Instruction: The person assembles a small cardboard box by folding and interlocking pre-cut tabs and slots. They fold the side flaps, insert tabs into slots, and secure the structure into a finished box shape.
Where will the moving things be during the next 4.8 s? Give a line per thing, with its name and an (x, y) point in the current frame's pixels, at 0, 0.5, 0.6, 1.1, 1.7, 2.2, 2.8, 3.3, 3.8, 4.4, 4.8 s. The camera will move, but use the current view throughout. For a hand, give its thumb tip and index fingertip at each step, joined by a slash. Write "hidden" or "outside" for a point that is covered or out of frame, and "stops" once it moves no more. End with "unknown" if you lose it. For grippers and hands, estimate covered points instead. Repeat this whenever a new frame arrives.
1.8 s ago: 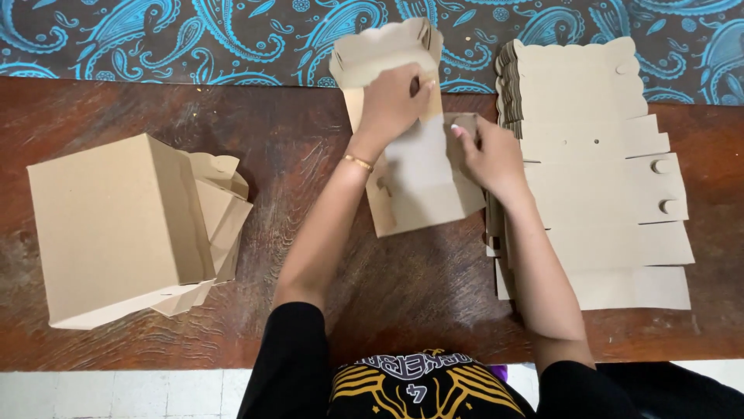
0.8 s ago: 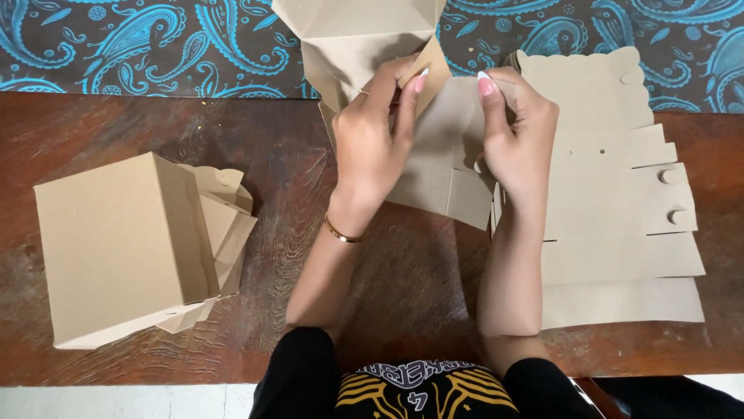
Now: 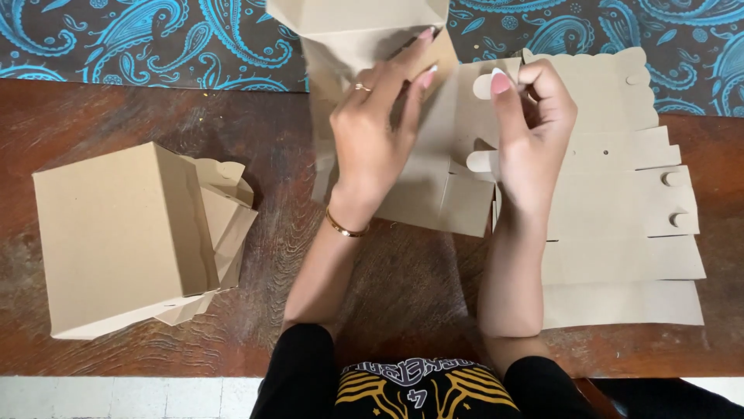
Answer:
brown cardboard box with scalloped lid: (401, 105) (410, 95) (411, 93) (409, 85) (383, 107) (388, 107) (393, 102) (421, 101) (468, 109) (448, 97) (452, 78)
left hand: (420, 73)/(423, 39) (462, 95)/(475, 63) (464, 97)/(475, 65) (445, 84)/(460, 53) (447, 133)/(437, 108) (464, 121)/(452, 90) (453, 107)/(442, 110) (474, 108)/(483, 74) (480, 136)/(469, 67) (376, 60)/(364, 18) (402, 68)/(362, 14)
right hand: (498, 71)/(507, 107) (493, 69)/(506, 108) (493, 70)/(507, 109) (499, 73)/(491, 84) (485, 104)/(489, 35) (492, 84)/(478, 40) (488, 98)/(486, 53) (487, 97)/(476, 90) (526, 65)/(519, 77) (538, 61)/(542, 48) (531, 63)/(520, 60)

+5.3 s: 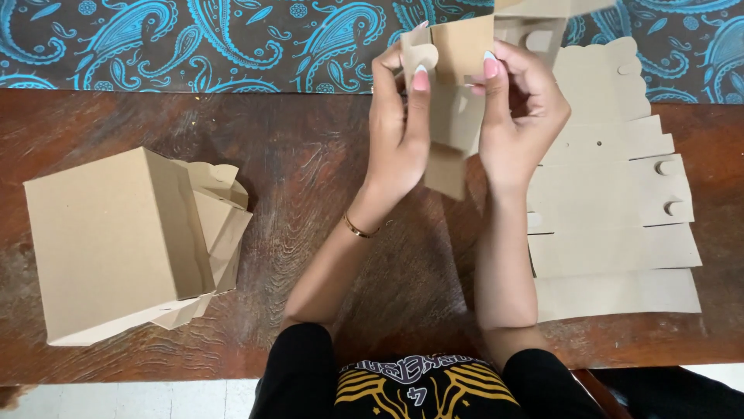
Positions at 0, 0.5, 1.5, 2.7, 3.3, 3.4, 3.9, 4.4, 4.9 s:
brown cardboard box with scalloped lid: (477, 70) (491, 54) (488, 56) (464, 52) (465, 50) (461, 48) (466, 61) (472, 55) (477, 68)
left hand: (418, 78)/(416, 57) (426, 80)/(436, 66) (422, 80)/(446, 73) (449, 85)/(437, 57) (446, 85)/(436, 34) (446, 87)/(436, 32) (440, 87)/(437, 26) (458, 96)/(460, 36) (483, 132)/(453, 23)
right hand: (494, 60)/(489, 48) (462, 76)/(466, 51) (465, 78)/(467, 49) (462, 81)/(464, 54) (451, 89)/(448, 60) (450, 91)/(445, 62) (457, 91)/(439, 67) (456, 86)/(447, 71) (486, 71)/(480, 67)

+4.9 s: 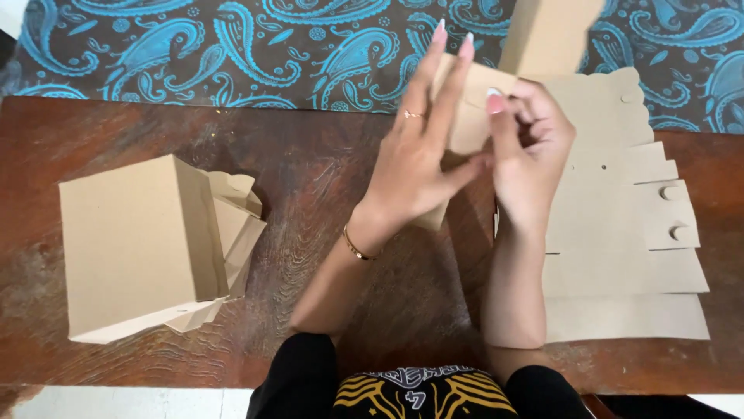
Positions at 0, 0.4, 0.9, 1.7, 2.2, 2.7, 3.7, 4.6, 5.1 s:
brown cardboard box with scalloped lid: (488, 93) (527, 93) (542, 89) (453, 81) (414, 72) (432, 103) (427, 126) (423, 123) (421, 113)
left hand: (494, 152)/(468, 53) (473, 143)/(484, 68) (470, 111)/(414, 62) (402, 62)/(393, 104) (426, 85)/(409, 112) (413, 86)/(418, 103) (452, 90)/(448, 66) (459, 103)/(460, 62) (452, 98)/(454, 62)
right hand: (496, 95)/(491, 92) (546, 87)/(545, 110) (594, 85)/(588, 68) (436, 147)/(426, 140) (426, 147)/(490, 34) (428, 146)/(490, 34) (494, 73)/(501, 91) (491, 70)/(497, 84) (488, 91)/(532, 14)

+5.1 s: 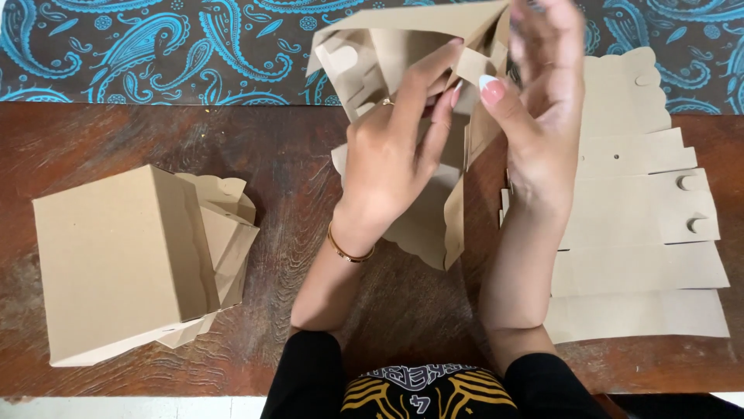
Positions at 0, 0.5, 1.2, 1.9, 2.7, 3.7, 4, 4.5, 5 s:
brown cardboard box with scalloped lid: (413, 111) (408, 112) (424, 100) (461, 134) (434, 73) (420, 76) (427, 107) (421, 101) (424, 102)
left hand: (448, 92)/(448, 52) (458, 106)/(472, 65) (481, 131)/(486, 61) (390, 106)/(346, 9) (448, 92)/(411, 19) (434, 92)/(433, 80) (401, 56)/(407, 64) (410, 62)/(420, 53) (413, 64)/(418, 55)
right hand: (487, 85)/outside (468, 85)/(499, 7) (492, 67)/(527, 11) (584, 66)/(564, 11) (492, 66)/(475, 32) (485, 45)/(496, 29) (436, 65)/(437, 49) (443, 62)/(449, 51) (438, 67)/(444, 63)

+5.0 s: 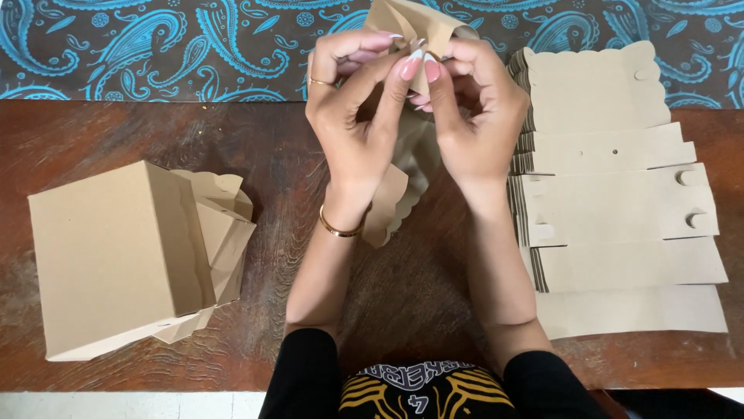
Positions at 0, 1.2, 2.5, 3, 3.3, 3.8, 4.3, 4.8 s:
brown cardboard box with scalloped lid: (418, 99) (419, 95) (423, 96) (423, 85) (417, 80) (429, 87) (386, 99) (413, 122)
left hand: (406, 61)/(412, 52) (407, 66)/(418, 62) (410, 68)/(417, 66) (421, 74)/(420, 63) (426, 67)/(387, 45) (443, 88)/(371, 1) (302, 45)/(243, 3) (297, 21)/(287, 6)
right hand: (432, 64)/(439, 60) (440, 66)/(445, 72) (450, 65)/(443, 69) (437, 70)/(441, 58) (434, 74)/(438, 57) (446, 89)/(440, 59) (536, 79)/(529, 41) (505, 92)/(504, 42)

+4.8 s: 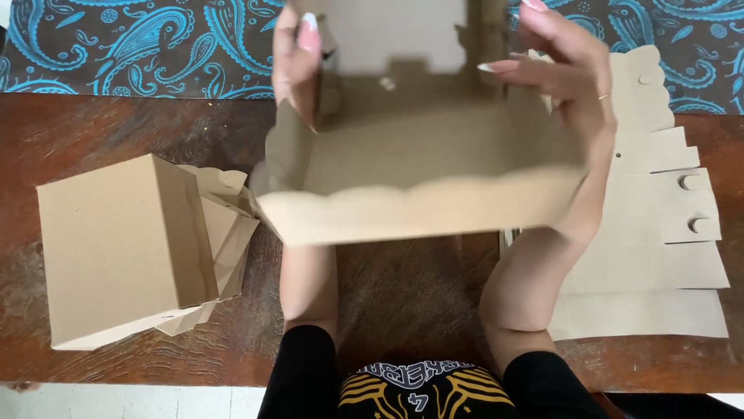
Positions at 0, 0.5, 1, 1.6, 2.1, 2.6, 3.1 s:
brown cardboard box with scalloped lid: (418, 122) (463, 66) (440, 73) (430, 83) (414, 74) (411, 68) (398, 84)
left hand: (305, 20)/(295, 6) (382, 86)/outside (385, 101)/(346, 29) (385, 129)/(348, 48) (393, 125)/(343, 36) (398, 126)/(344, 29) (378, 137)/(344, 48)
right hand: (511, 94)/(511, 44) (541, 59)/outside (503, 53)/(528, 8) (492, 126)/(514, 28) (456, 129)/(517, 65) (454, 129)/(518, 63) (466, 132)/(510, 61)

